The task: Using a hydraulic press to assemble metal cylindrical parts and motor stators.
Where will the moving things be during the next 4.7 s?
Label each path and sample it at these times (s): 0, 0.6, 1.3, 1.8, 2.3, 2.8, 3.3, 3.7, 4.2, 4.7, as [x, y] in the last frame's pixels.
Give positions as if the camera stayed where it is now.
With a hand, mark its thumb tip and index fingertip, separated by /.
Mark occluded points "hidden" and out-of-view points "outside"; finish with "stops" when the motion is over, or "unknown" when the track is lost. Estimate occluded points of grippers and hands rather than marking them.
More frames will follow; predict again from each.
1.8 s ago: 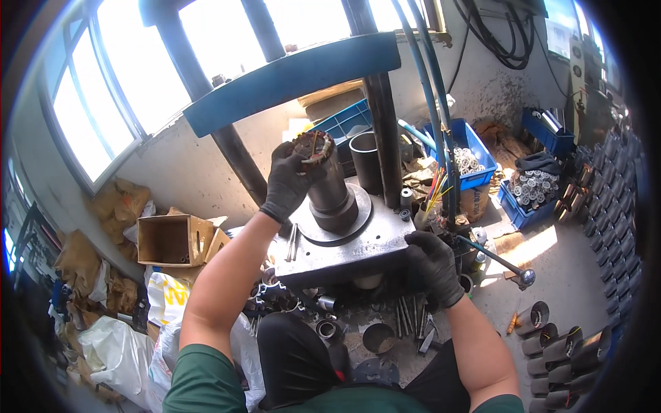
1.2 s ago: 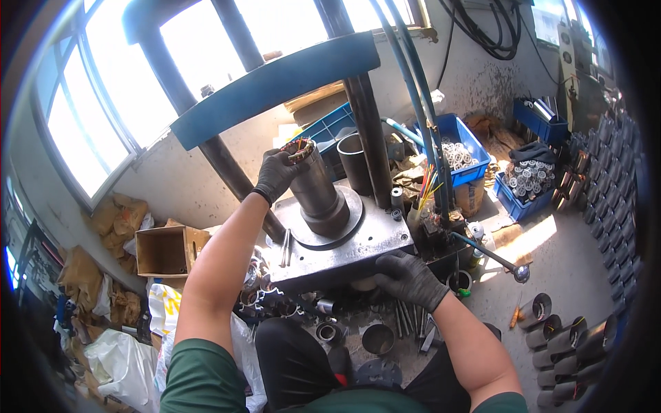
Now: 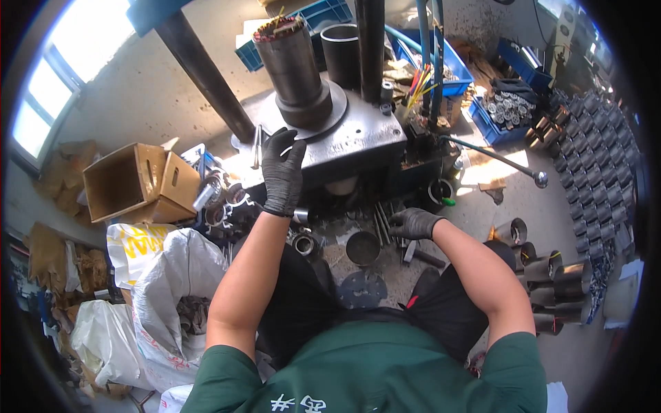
shiny steel sleeve: [362, 248] [388, 250] [365, 178] [261, 114] [225, 43] [240, 17] [271, 5] [271, 10] [272, 10] [277, 11]
press lever with ball knob: [498, 158] [498, 158] [498, 158] [482, 126] [469, 123] [472, 124] [475, 125] [486, 126] [485, 136] [483, 173]
left hand: [302, 142]/[294, 133] [359, 195]/[361, 185] [355, 201]/[348, 186] [224, 143]/[249, 132] [190, 59]/[194, 67] [207, 0]/[207, 17] outside outside/[240, 4] outside [296, 99]/[272, 94]
right hand: [391, 234]/[392, 226] [386, 253]/[389, 248] [474, 190]/[483, 167] [520, 114]/[526, 98] [495, 86]/[528, 65] [491, 82]/[528, 68] [510, 87]/[517, 73] [525, 87]/[522, 80] [512, 109]/[507, 101] [503, 232]/[502, 226]

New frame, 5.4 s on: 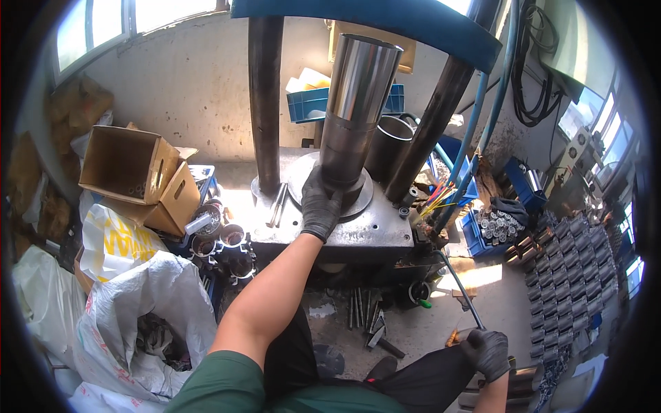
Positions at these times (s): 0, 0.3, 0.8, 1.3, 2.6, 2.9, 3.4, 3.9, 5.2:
right hand: [463, 342]/[470, 344] [466, 342]/[474, 343] [471, 341]/[474, 337] [471, 338]/[477, 340] [467, 346]/[469, 344] [469, 342]/[475, 344] [471, 339]/[479, 341] [475, 337]/[484, 339] [495, 322]/[488, 316]

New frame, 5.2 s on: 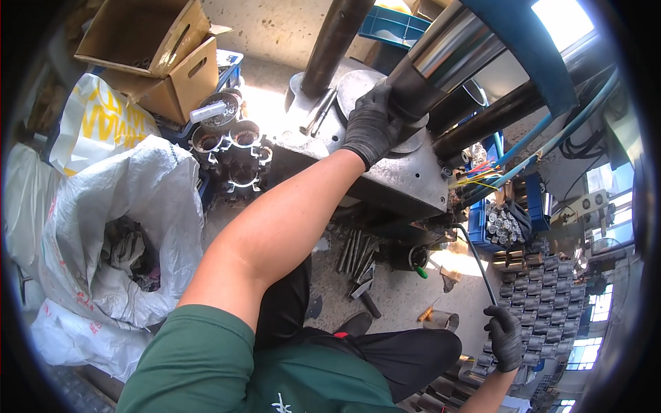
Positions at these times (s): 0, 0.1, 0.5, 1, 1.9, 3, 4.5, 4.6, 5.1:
shiny steel sleeve: [455, 49] [455, 49] [455, 49] [455, 49] [455, 49] [455, 49] [443, 55] [445, 60] [442, 171]
dark steel cylinder fixture: [411, 91] [411, 91] [411, 91] [411, 91] [411, 91] [411, 91] [411, 91] [411, 101] [440, 116]
press lever with ball knob: [481, 269] [480, 271] [481, 269] [483, 265] [517, 231] [522, 234] hidden hidden [505, 283]
left hand: [396, 118]/[388, 88] [396, 119]/[387, 88] [396, 119]/[386, 87] [394, 118]/[386, 86] [375, 209]/[392, 187] [417, 220]/[429, 190] [424, 140]/[421, 141] [406, 120]/[411, 126] [418, 129]/[415, 112]
right hand: [490, 323]/[486, 314] [487, 326]/[482, 318] [490, 325]/[483, 316] [503, 313]/[499, 305] [567, 207]/[567, 204] [566, 211]/[564, 208] [451, 28]/[457, 34] [452, 45]/[452, 42] [448, 217]/[449, 188]

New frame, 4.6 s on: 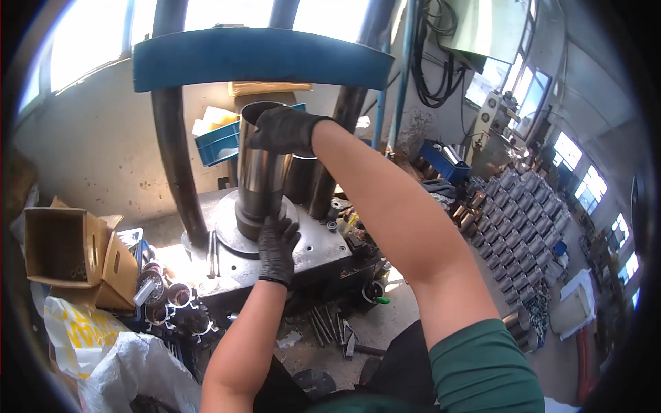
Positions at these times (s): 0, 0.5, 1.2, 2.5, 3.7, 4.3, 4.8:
shiny steel sleeve: [263, 153] [331, 229] [331, 268] [342, 284] [352, 291] [353, 292] [360, 285]
dark steel cylinder fixture: [260, 203] [287, 197] [290, 223] [314, 239] [313, 245] [313, 244] [301, 239]
left hand: [270, 216]/[280, 214] [283, 216]/[276, 201] [294, 208]/[285, 211] [304, 207]/[294, 213] [288, 218]/[289, 226] [298, 207]/[290, 199] [322, 219]/[306, 218]
right hand: [253, 147]/[256, 138] [340, 265]/[327, 244] [353, 277]/[343, 276] [383, 289]/[352, 274] [377, 302]/[349, 285] [345, 318]/[355, 308] [360, 294]/[352, 294]

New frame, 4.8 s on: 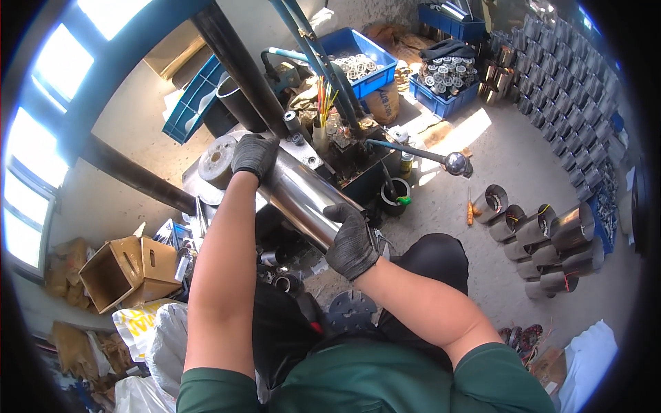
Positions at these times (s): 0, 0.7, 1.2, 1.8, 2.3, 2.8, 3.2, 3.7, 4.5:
shiny steel sleeve: [313, 206] [406, 223] [514, 201] [495, 208] [460, 221] stops
dark steel cylinder fixture: [271, 168] [271, 179] [274, 182] [294, 177] [283, 179] [297, 175] [288, 163] [289, 171] [203, 134]
left hand: [276, 141]/[267, 146] [256, 136]/[247, 143] [257, 135]/[247, 143] [265, 133]/[258, 141] [253, 139]/[250, 152] [260, 134]/[257, 145] [257, 159]/[247, 153] [268, 169]/[285, 173] [206, 153]/[223, 124]
right hand: [328, 214]/[321, 216] [398, 208]/[398, 210] [500, 198]/[501, 200] [468, 203]/[473, 194] [286, 183]/[293, 157] [330, 165]/[328, 174] [290, 175]/[293, 161] [300, 155]/[293, 159] [211, 130]/[203, 131]

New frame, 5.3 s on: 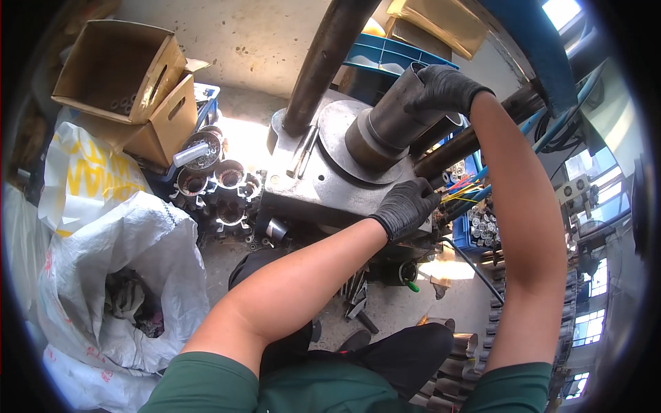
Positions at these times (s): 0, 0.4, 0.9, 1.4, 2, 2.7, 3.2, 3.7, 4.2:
stator ring with red windings and wires: hidden hidden hidden outside [369, 395] [435, 246] [438, 251] [433, 241] [428, 255]
left hand: [439, 196]/[427, 197] [418, 225]/[408, 209] [372, 235]/[373, 219] [370, 225]/[364, 212] [368, 228]/[364, 211] [407, 263]/[407, 241] [413, 251]/[428, 224] [412, 233]/[405, 238] [404, 239]/[406, 246]
right hand: [412, 102]/[415, 89] [473, 168]/[469, 162] [417, 372]/[418, 365] [366, 411]/[373, 408] [376, 394]/[375, 389] [439, 264]/[443, 243] [430, 268]/[435, 238] [452, 280]/[439, 236] [448, 255]/[438, 236]

